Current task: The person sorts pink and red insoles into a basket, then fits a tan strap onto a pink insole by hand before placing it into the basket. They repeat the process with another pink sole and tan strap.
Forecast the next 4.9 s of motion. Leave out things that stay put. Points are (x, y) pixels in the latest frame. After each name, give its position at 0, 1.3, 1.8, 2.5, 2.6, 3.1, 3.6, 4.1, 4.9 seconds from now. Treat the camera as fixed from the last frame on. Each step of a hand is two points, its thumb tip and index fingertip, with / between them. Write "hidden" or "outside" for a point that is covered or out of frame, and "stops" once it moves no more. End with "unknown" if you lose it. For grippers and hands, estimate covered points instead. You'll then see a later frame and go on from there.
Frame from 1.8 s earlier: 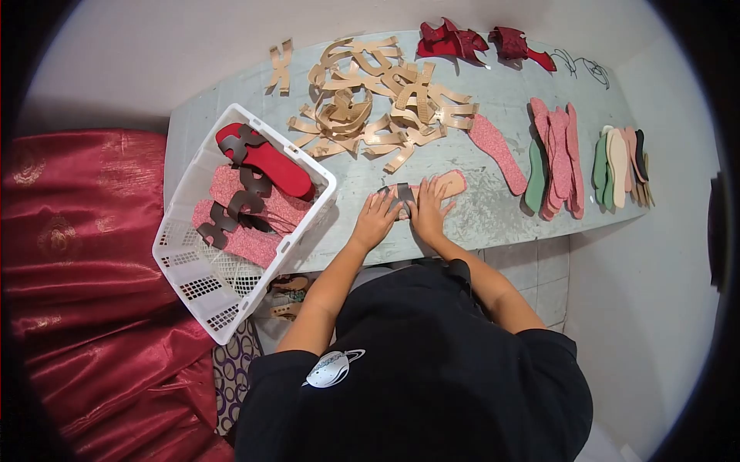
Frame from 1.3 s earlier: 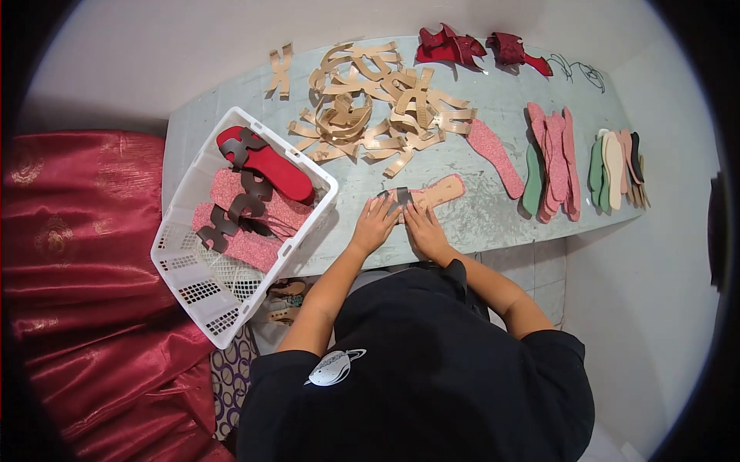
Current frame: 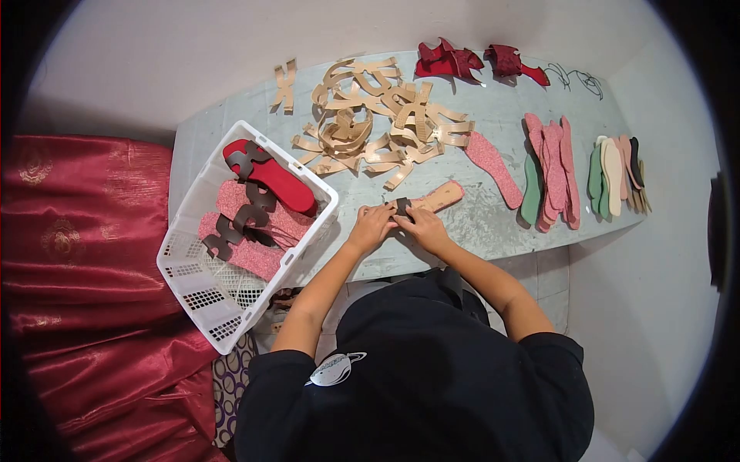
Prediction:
pink insole with dark brown strap: (416, 208) (389, 170) (369, 177) (244, 232) (225, 240) (232, 249) (241, 248) stops
left hand: (395, 227)/(394, 210) (363, 144)/(365, 139) (355, 163)/(341, 141) (216, 238)/(200, 228) (197, 247)/(182, 239) (207, 249)/(195, 245) (220, 246)/(209, 244) (224, 241)/(213, 240) (227, 242)/(203, 243)
right hand: (407, 227)/(398, 217) (400, 142)/(395, 133) (376, 149)/(372, 140) (236, 216)/(228, 202) (225, 226)/(213, 208) (254, 212)/(243, 200) (258, 232)/(240, 231) (261, 233)/(248, 228) (261, 237)/(250, 233)

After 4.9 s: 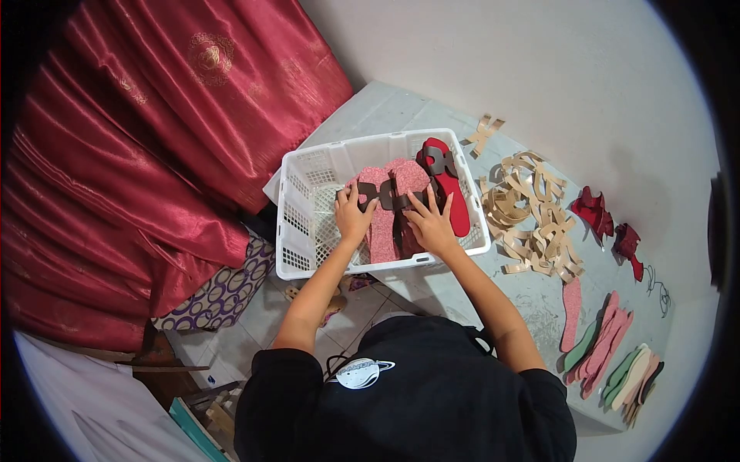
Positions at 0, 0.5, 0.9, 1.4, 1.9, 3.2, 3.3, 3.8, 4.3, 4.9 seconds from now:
pink patterned insole: (571, 312) (571, 312) (571, 312) (571, 312) (573, 311) (557, 293) (550, 283) (516, 238) (504, 220) (506, 224)
left hand: (376, 202)/(355, 183) (375, 201)/(347, 180) (468, 220)/(460, 186) (556, 302)/(564, 280) (552, 319)/(558, 307) (552, 294)/(548, 292) (550, 290)/(549, 289) (522, 232)/(523, 229) (505, 213)/(508, 209) (509, 217)/(511, 213)
right hand: (412, 224)/(406, 213) (417, 219)/(411, 208) (495, 233)/(497, 217) (566, 322)/(569, 316) (562, 329)/(574, 320) (539, 312)/(565, 313) (530, 308)/(559, 303) (528, 293)/(531, 283) (525, 282)/(531, 270) (554, 286)/(553, 274)

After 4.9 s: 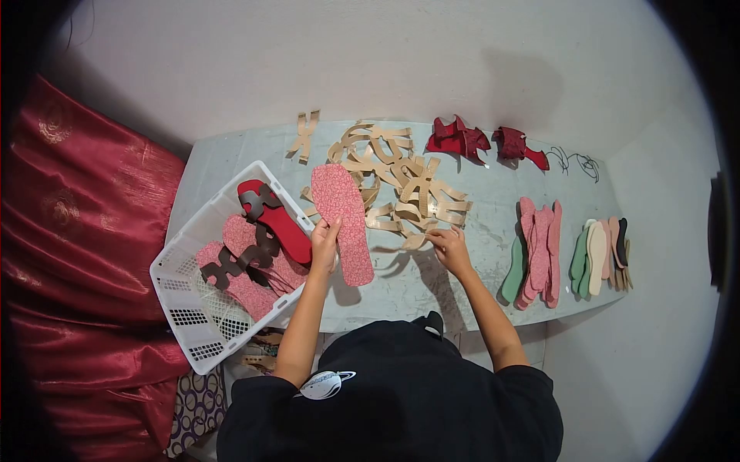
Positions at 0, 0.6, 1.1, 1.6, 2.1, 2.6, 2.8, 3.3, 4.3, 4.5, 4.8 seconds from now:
pink patterned insole: (345, 223) (356, 234) (389, 266) (390, 269) (386, 269) (382, 268) (382, 268) (379, 271) (384, 287) (385, 287) (381, 271)
tan woven H-shaped strap: (414, 239) (421, 198) (393, 228) (393, 241) (394, 241) (390, 243) (389, 242) (385, 245) (393, 262) stops
left hand: (338, 219)/(341, 212) (350, 222)/(354, 213) (387, 260)/(395, 250) (391, 260)/(396, 256) (380, 258)/(386, 259) (374, 253)/(383, 263) (376, 255)/(384, 263) (382, 254)/(383, 245) (383, 269)/(391, 268) (386, 270)/(393, 267) (392, 270)/(397, 252)
right hand: (437, 245)/(428, 235) (441, 202)/(438, 189) (425, 233)/(417, 225) (433, 241)/(436, 227) (437, 261)/(450, 235) (429, 264)/(435, 241) (430, 262)/(431, 249) (426, 265)/(427, 254) (432, 283)/(433, 276) (440, 285)/(440, 277) (445, 287)/(446, 278)

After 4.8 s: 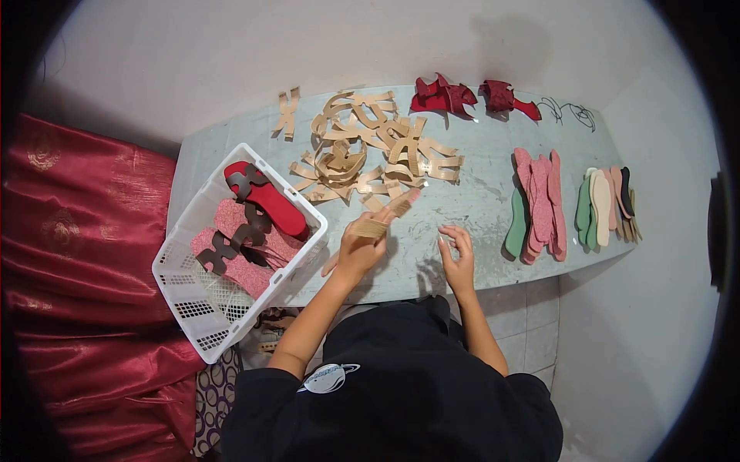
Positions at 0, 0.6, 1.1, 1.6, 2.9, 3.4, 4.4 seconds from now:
pink patterned insole: (372, 232) (378, 260) (380, 259) (378, 259) (375, 257) (379, 257) (383, 253)
tan woven H-shaped strap: (379, 222) (395, 246) (396, 254) (395, 252) stops
left hand: (383, 229)/(386, 210) (391, 262)/(399, 245) (388, 271)/(399, 254) (385, 267)/(399, 253) (387, 266)/(401, 251) (392, 270)/(404, 248) (389, 227)/(387, 209)
right hand: (441, 242)/(441, 232) (437, 261)/(435, 250) (436, 275)/(426, 265) (429, 272)/(424, 267) (412, 248)/(411, 212) (414, 259)/(434, 218) (413, 258)/(446, 216)

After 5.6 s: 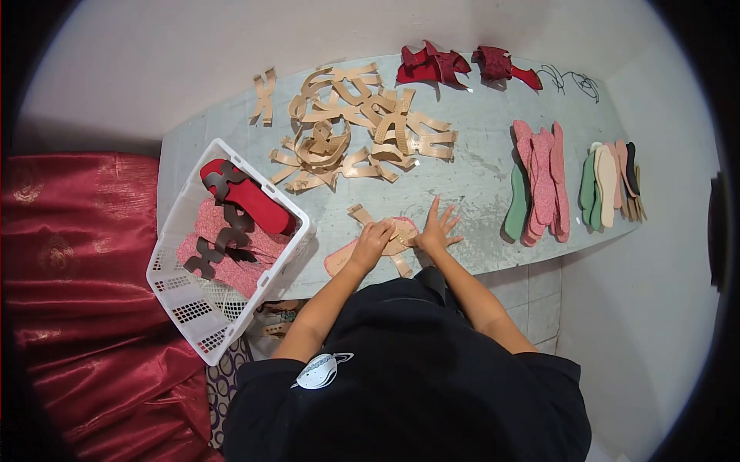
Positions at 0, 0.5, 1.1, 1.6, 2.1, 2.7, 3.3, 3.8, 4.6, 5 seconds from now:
left hand: (387, 238)/(394, 226) (385, 239)/(391, 229) (383, 241)/(390, 231) (382, 243)/(389, 234) (384, 244)/(390, 233) (387, 247)/(389, 233) (393, 257)/(390, 236) (395, 260)/(389, 233) (386, 253)/(388, 231) (386, 252)/(388, 230)

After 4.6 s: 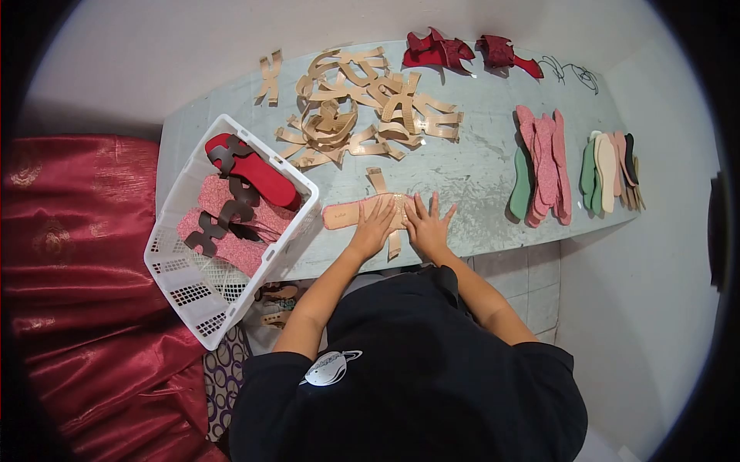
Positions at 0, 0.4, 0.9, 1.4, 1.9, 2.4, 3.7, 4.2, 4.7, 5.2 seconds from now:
left hand: (393, 230)/(396, 207) (393, 229)/(395, 207) (386, 244)/(392, 212) (395, 242)/(394, 211) (399, 228)/(392, 207) (399, 220)/(390, 210) (397, 217)/(395, 206) (383, 213)/(396, 207) (392, 214)/(390, 197) (393, 213)/(362, 172)
right hand: (406, 223)/(407, 206) (406, 222)/(395, 206) (405, 222)/(398, 207) (403, 225)/(399, 207) (404, 225)/(401, 206) (404, 227)/(401, 201) (405, 223)/(405, 204) (405, 229)/(397, 219) stops

